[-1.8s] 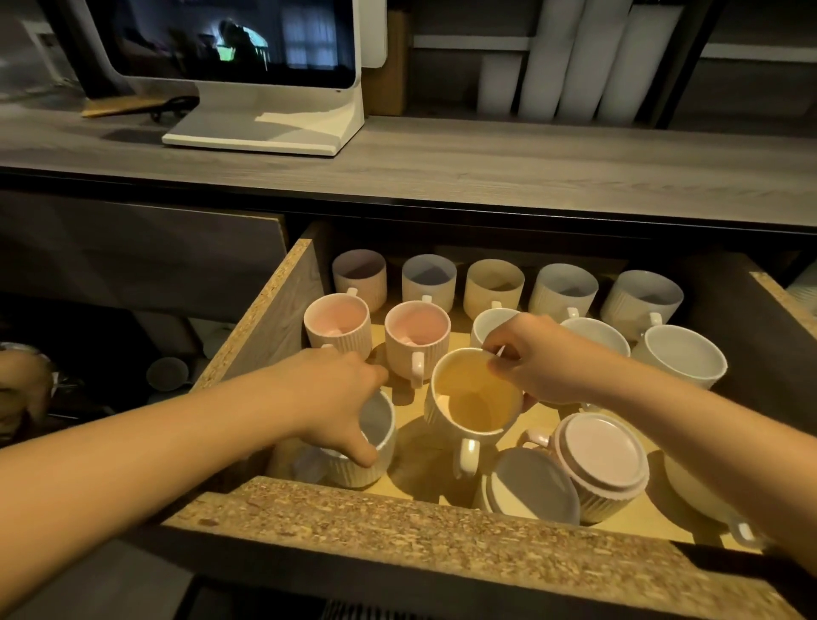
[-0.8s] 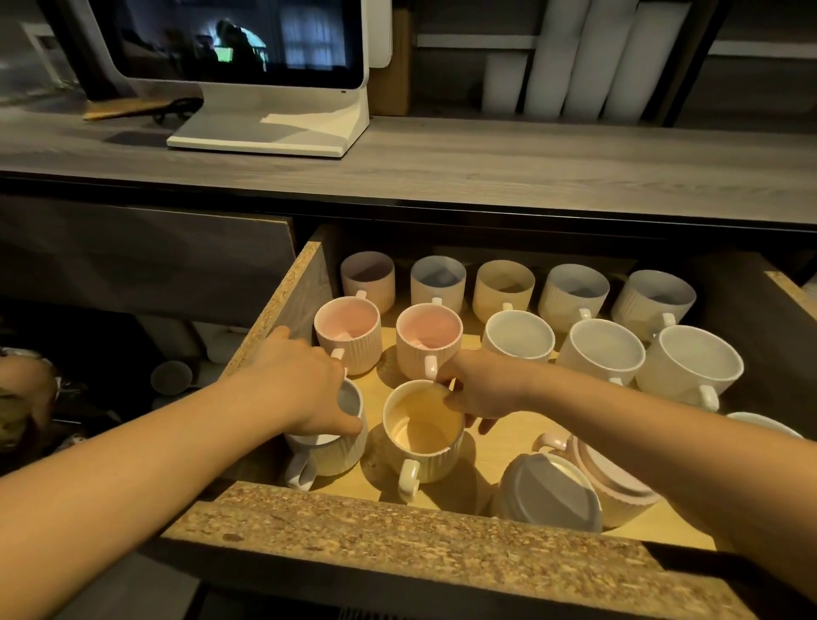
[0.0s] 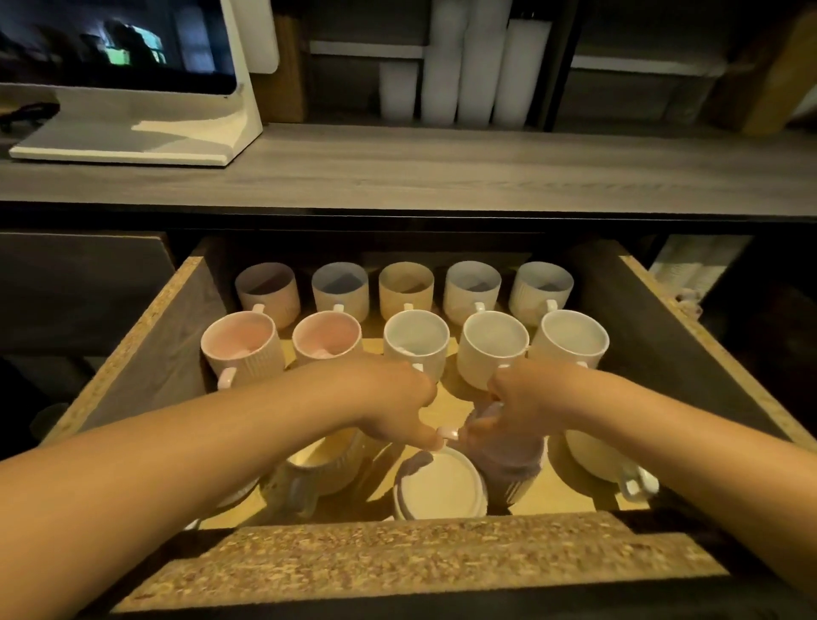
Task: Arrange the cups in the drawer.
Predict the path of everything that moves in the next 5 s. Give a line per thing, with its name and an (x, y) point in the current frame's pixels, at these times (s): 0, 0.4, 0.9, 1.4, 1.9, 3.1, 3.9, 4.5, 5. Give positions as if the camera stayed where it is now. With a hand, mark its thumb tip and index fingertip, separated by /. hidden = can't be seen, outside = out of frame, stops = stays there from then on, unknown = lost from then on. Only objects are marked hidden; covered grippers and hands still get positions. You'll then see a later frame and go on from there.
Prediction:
yellow ribbed mug: (322, 460) (322, 460) (322, 460) (322, 460) (322, 460) (322, 460) (316, 449) stops
pink ribbed mug: (507, 454) (515, 415) (462, 302) (465, 345) (525, 425) (520, 442) stops
pale yellow ribbed mug: (439, 488) (439, 488) (439, 488) (439, 488) (439, 488) (441, 391) (432, 393) (396, 440) (400, 442)
left hand: (449, 431)/(427, 409) (445, 422)/(439, 378) (451, 332)/(458, 291) (478, 389)/(473, 281) (482, 429)/(490, 345) (466, 379)/(446, 351) (360, 438)/(361, 383) (336, 456)/(348, 377) (338, 455)/(353, 373)
right hand: (454, 432)/(479, 417) (471, 409)/(483, 380) (482, 322)/(469, 274) (452, 378)/(439, 277) (503, 442)/(505, 375) (497, 359)/(482, 324) (412, 407)/(411, 330) (372, 449)/(382, 374) (373, 453)/(392, 386)

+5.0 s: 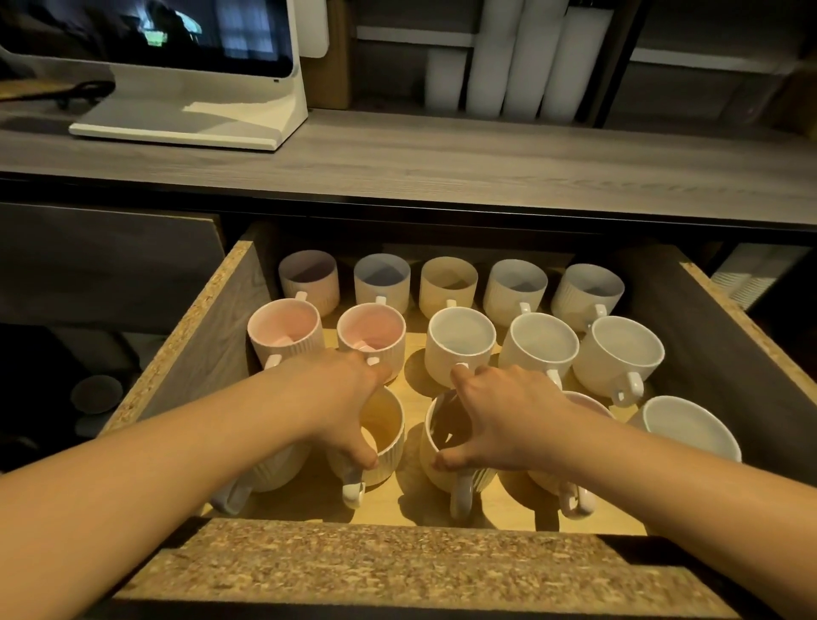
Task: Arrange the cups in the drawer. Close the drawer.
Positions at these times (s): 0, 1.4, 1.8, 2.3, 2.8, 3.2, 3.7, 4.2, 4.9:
yellow ribbed mug: (370, 438) (370, 395) (370, 395) (370, 395) (370, 395) (370, 395) (370, 395) hidden hidden
pink ribbed mug: (569, 450) (591, 444) (594, 443) (605, 456) stops
pale yellow ribbed mug: (457, 444) (499, 457) stops
white ribbed mug: (686, 436) (692, 441) (689, 443) (750, 483) stops
wooden drawer: (447, 441) (447, 441) (447, 441) (447, 441) (447, 441) (460, 447) (458, 411) (451, 370) (447, 344)
left hand: (385, 450)/(399, 368) (611, 458)/(616, 388) (618, 460)/(606, 388) (598, 411)/(582, 373) (532, 499)/(528, 430) (514, 567)/(460, 480) (492, 428)/(439, 408) (465, 355)/(436, 292) (462, 295)/(437, 233)
right hand: (422, 451)/(440, 383) (642, 450)/(641, 403) (647, 456)/(644, 404) (612, 396)/(604, 354) (565, 504)/(537, 456) outside/(584, 525) (583, 437)/(567, 432) (507, 359)/(526, 308) (493, 294)/(517, 234)

